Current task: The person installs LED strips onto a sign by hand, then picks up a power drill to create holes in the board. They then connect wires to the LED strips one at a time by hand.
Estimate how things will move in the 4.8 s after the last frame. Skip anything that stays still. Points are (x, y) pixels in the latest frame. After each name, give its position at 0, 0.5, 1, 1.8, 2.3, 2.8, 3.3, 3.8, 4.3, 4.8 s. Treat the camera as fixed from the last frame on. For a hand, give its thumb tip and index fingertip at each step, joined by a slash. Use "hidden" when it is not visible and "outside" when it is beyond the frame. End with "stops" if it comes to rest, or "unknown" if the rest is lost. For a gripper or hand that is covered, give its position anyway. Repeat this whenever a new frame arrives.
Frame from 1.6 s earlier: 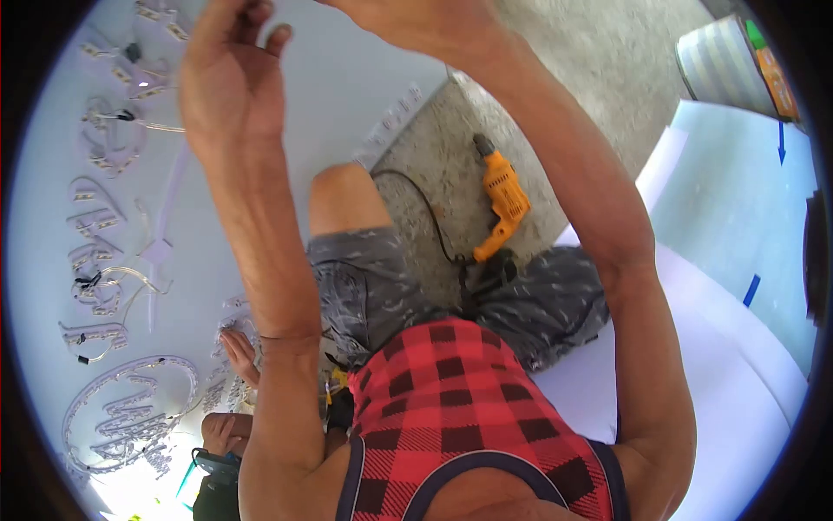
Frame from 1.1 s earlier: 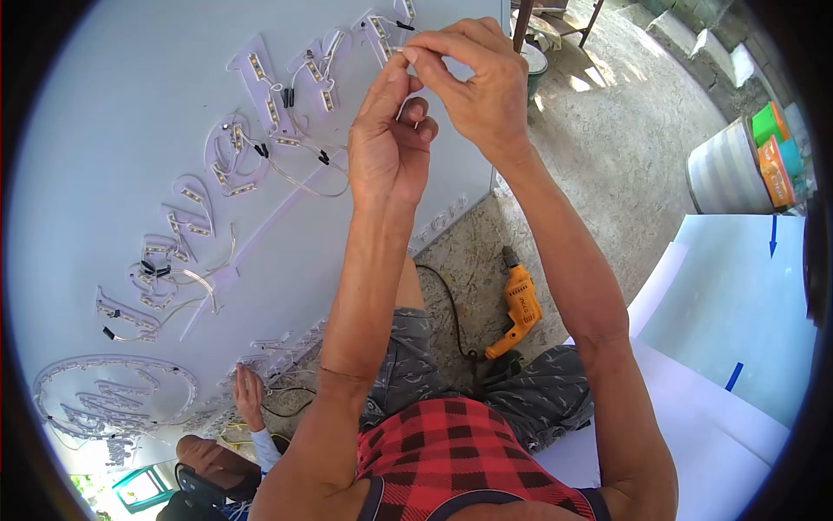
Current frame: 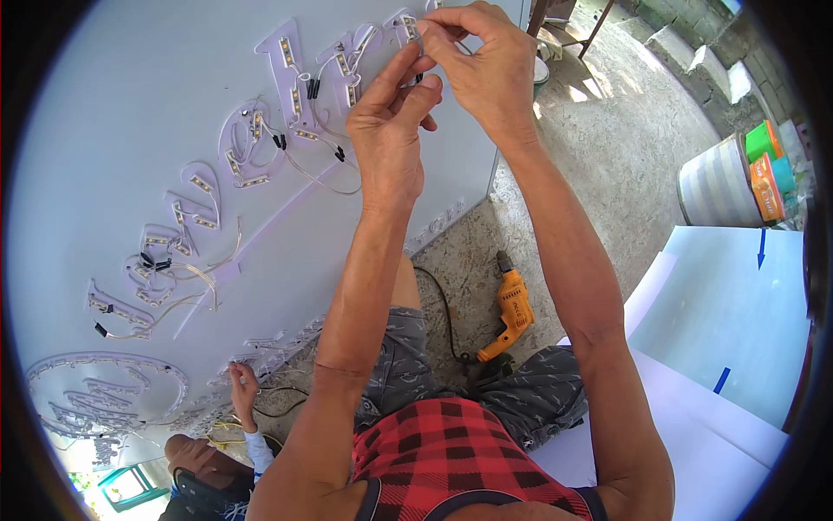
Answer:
white LED lead wire with black tip: (427, 36) (428, 31) (429, 25) (416, 26) (420, 16) (420, 26) (417, 20) (401, 21) (396, 27) (392, 26)
left hand: (431, 82)/(416, 48) (437, 78)/(433, 55) (402, 25)/(425, 29) (405, 50)/(422, 42) (425, 59)/(422, 45) (407, 61)/(415, 49) (398, 53)/(416, 47) (405, 60)/(421, 51) stops
right hand: (423, 31)/(431, 13) (403, 31)/(417, 23) (449, 46)/(440, 26) (429, 30)/(434, 28) (446, 18)/outside (430, 32)/(420, 15) (422, 27)/(417, 17) (402, 24)/(416, 18) (413, 37)/(407, 18) (408, 30)/(401, 18)

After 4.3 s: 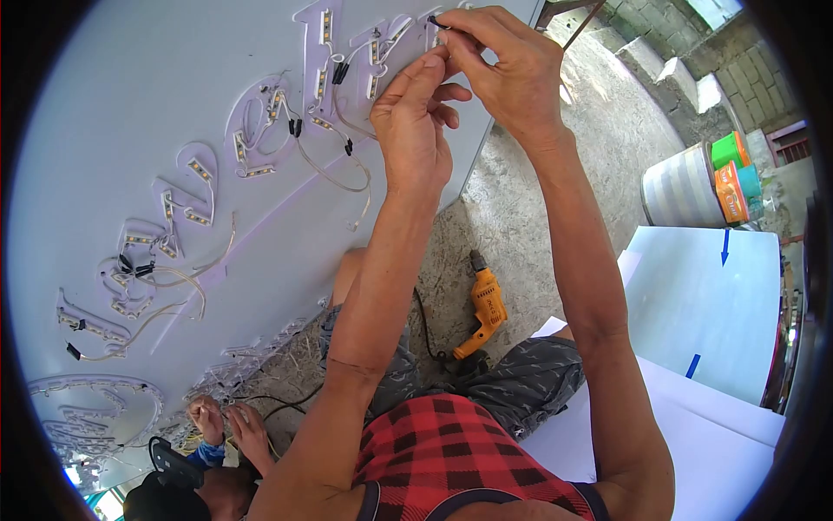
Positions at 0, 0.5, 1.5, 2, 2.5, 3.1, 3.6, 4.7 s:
right hand: (449, 36)/(447, 17) (446, 29)/(444, 16) (428, 29)/(442, 23) (441, 33)/(447, 23) (452, 20)/(459, 6) (435, 17)/outside (447, 24)/(450, 2) (445, 24)/(448, 12)

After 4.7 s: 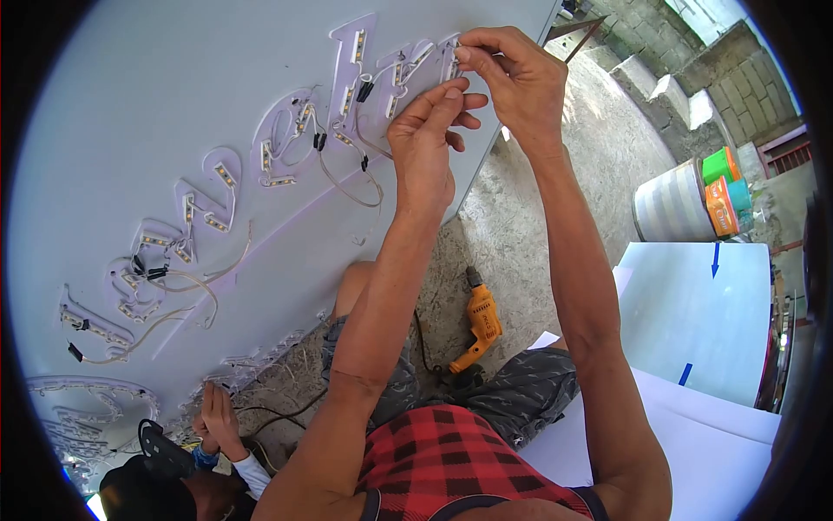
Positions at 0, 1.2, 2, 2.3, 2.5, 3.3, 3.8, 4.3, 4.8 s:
white LED lead wire with black tip: (459, 48) (477, 94) stops
short piece of white wire: hidden (385, 208) (534, 199) (470, 158) (454, 150) (423, 142) (434, 161) (439, 162) (433, 132)
white LED lead wires with black connectors: (366, 87) (366, 87) (366, 87) (366, 87) (366, 87) (366, 87) (398, 90) (391, 92) (391, 92)
left hand: (456, 92)/(465, 82) (398, 232)/(400, 212) (450, 184)/(464, 171) (460, 160)/(471, 130) (466, 131)/(470, 114) (407, 140)/(420, 136) (406, 153)/(403, 167) (407, 155)/(401, 172) (410, 119)/(426, 133)
right hand: (462, 51)/(466, 39) (376, 155)/(391, 130) (532, 214)/(498, 165) (505, 134)/(484, 140) (473, 162)/(459, 167) (441, 164)/(449, 146) (423, 79)/(431, 75) (454, 45)/(463, 37) (448, 153)/(454, 133)

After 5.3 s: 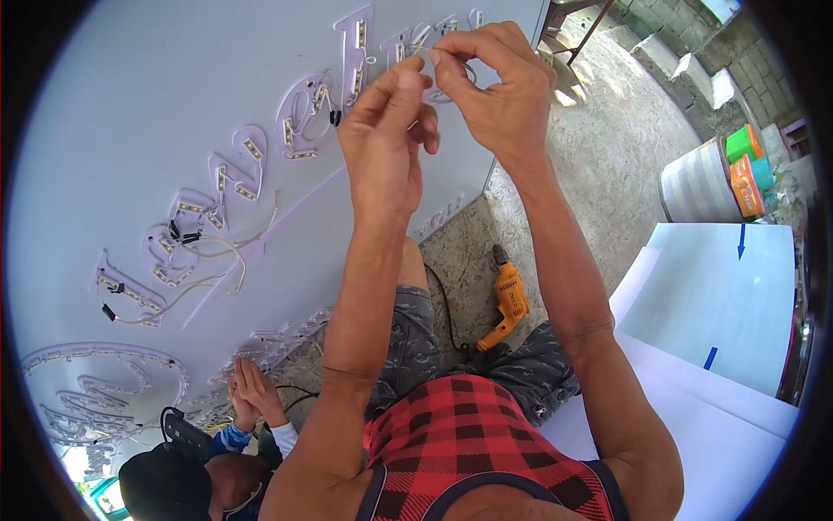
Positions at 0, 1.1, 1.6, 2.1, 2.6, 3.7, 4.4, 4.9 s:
short piece of white wire: (427, 52) (407, 58) (414, 47) (422, 36) hidden hidden hidden hidden
white LED lead wires with black connectors: (401, 74) (401, 74) (401, 74) (401, 74) hidden (409, 49) (410, 49) (411, 42)
left hand: (402, 70)/(424, 66) (423, 96)/(420, 84) (442, 104)/(437, 87) (428, 77)/(425, 65) (420, 102)/(419, 78) (408, 80)/(395, 60) stops
right hand: (440, 62)/(442, 55) (416, 44)/(422, 44) (418, 53)/(411, 41) (427, 58)/(432, 38) (407, 40)/(416, 30) (412, 38)/(418, 32) (411, 52)/(420, 48) (415, 43)/(412, 37)

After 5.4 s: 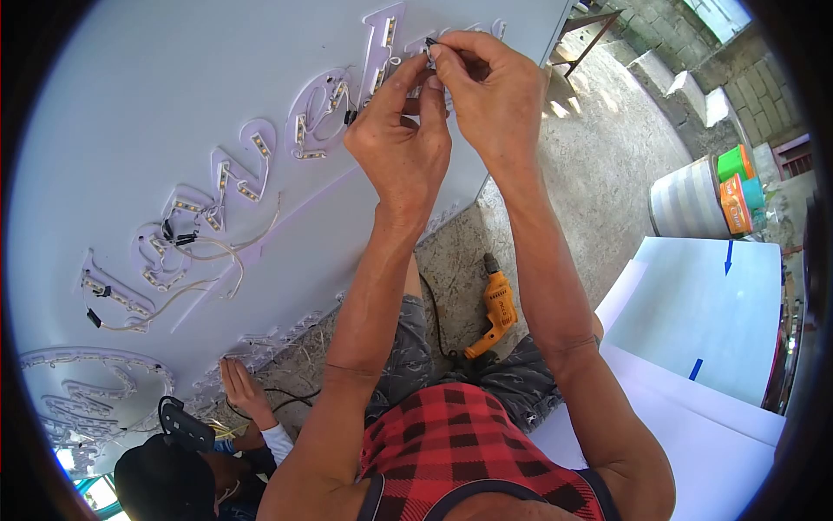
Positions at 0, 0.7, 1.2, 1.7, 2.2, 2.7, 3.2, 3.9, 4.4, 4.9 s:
left hand: (430, 81)/(425, 57) (429, 80)/(422, 55) (426, 85)/(417, 54) (426, 77)/(421, 56) (426, 83)/(426, 57) (426, 83)/(422, 51) (440, 78)/(425, 54) (452, 61)/(436, 62) stops
right hand: (439, 54)/(443, 49) (444, 50)/(442, 46) (431, 46)/(440, 47) (439, 45)/(441, 44) (435, 47)/(445, 45) (443, 50)/(454, 43) (452, 42)/(446, 41) (444, 45)/(445, 54) (448, 47)/(448, 57) (438, 38)/(443, 47)

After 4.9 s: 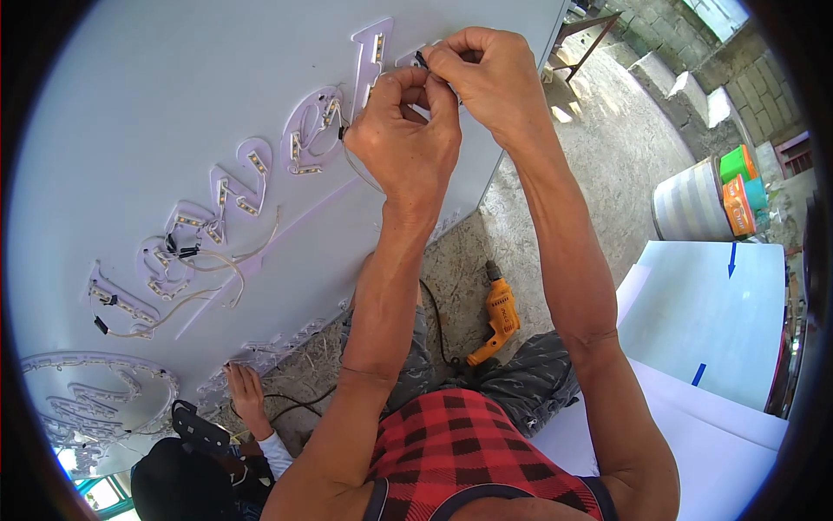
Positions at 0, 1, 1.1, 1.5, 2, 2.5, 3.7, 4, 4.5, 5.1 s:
left hand: (437, 76)/(426, 82) (429, 83)/(415, 70) (428, 83)/(413, 71) (420, 90)/(412, 69) (422, 94)/(414, 73) (423, 93)/(413, 76) (416, 112)/(410, 98) (415, 108)/(409, 92) (423, 102)/(415, 75) (418, 108)/(411, 103)

